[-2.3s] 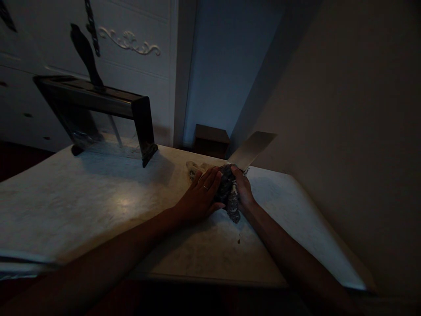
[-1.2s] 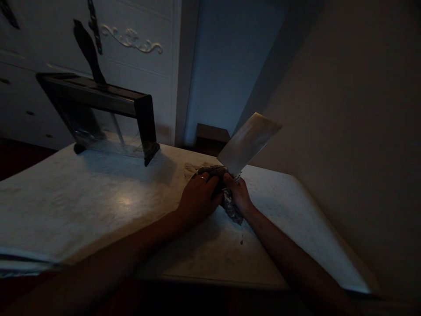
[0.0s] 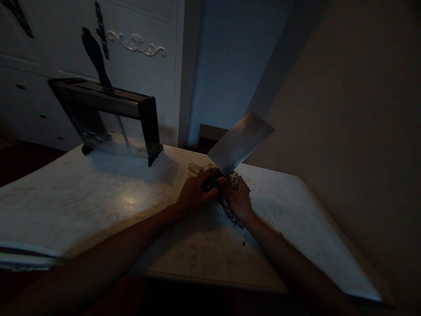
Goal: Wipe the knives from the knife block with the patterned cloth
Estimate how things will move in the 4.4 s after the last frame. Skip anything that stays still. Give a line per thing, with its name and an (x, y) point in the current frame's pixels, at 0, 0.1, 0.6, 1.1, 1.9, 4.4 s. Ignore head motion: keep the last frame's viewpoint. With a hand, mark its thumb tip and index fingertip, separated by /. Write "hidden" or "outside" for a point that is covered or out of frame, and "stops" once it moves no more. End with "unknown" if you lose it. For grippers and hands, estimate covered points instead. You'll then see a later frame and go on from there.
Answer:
cleaver with black handle: (232, 154) (230, 154) (222, 151) (229, 158) (199, 151) (222, 171)
left hand: (217, 187)/(215, 182) (216, 186)/(214, 181) (212, 183)/(208, 176) (212, 187)/(209, 179) (211, 167)/(208, 172) (204, 177)/(210, 189)
right hand: (218, 178)/(218, 182) (221, 177)/(219, 182) (225, 180)/(226, 172) (222, 179)/(222, 174) (219, 184)/(220, 179) (243, 167)/(238, 169)

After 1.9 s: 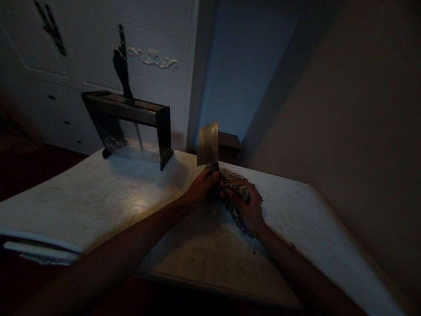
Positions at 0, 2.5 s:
cleaver with black handle: (210, 156) (232, 177)
left hand: (222, 172)/(218, 177) (214, 182)/(220, 194)
right hand: (229, 190)/(230, 184) (253, 173)/(247, 175)

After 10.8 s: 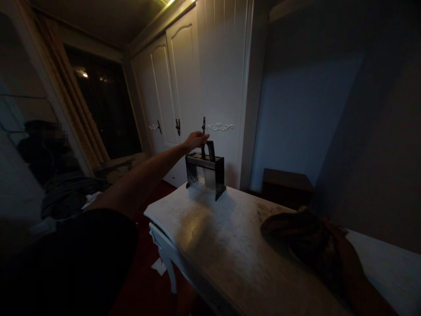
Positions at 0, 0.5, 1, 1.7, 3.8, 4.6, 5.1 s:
thin knife with black handle: (203, 156) (203, 156) (203, 156) (203, 156) (216, 144) (265, 183) (281, 204)
patterned cloth: (304, 239) (304, 239) (304, 238) (303, 238) (298, 236) (293, 229) (304, 231)
left hand: (209, 137)/(206, 139) (201, 152)/(200, 148) (204, 154)/(203, 151) (204, 151)/(203, 151) (215, 129)/(210, 129) (252, 178)/(250, 180) (269, 199)/(261, 197)

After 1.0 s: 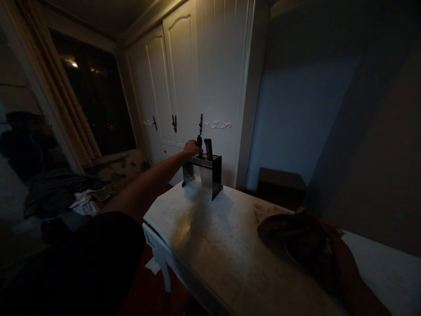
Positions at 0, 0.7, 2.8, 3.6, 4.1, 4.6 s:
thin knife with black handle: (200, 154) (200, 154) (214, 142) (264, 184) (280, 205) (298, 221)
patterned cloth: (300, 239) (300, 239) (295, 237) (290, 230) (301, 232) (297, 234)
left hand: (202, 152)/(200, 150) (201, 149)/(201, 149) (213, 126)/(209, 126) (251, 179)/(249, 180) (268, 200)/(259, 197) (280, 220)/(272, 215)

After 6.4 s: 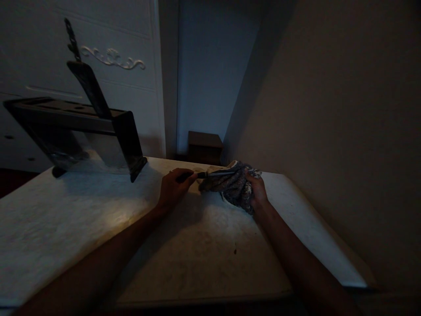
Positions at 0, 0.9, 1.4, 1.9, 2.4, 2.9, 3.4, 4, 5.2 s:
thin knife with black handle: (208, 175) (204, 174) (218, 166) (225, 167) (228, 174) (223, 176) (222, 178) (220, 177) (219, 178)
patterned cloth: (232, 185) (236, 182) (227, 184) (223, 189) stops
left hand: (196, 175)/(195, 173) (190, 173)/(183, 171) (195, 173)/(191, 179) (202, 175)/(199, 185) (213, 184)/(205, 191) (218, 195)/(210, 196) (215, 186)/(208, 195) (215, 187)/(209, 194) (213, 190)/(212, 195)
right hand: (242, 169)/(243, 169) (253, 169)/(246, 168) (238, 173)/(232, 173) (218, 186)/(221, 178) (223, 188)/(225, 182) (223, 188)/(224, 183) (223, 187)/(225, 182) (225, 186)/(227, 183) (222, 190)/(221, 183)

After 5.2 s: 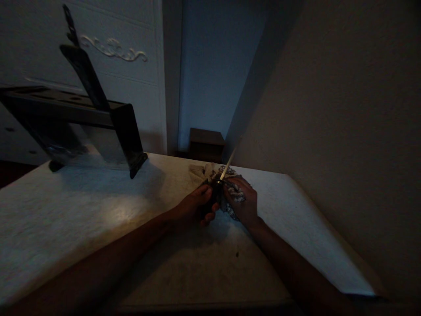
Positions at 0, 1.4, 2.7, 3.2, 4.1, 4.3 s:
left hand: (216, 190)/(214, 194) (212, 187)/(215, 205) (217, 187)/(215, 197) (209, 185)/(214, 196) (211, 188)/(216, 201) (208, 187)/(213, 198)

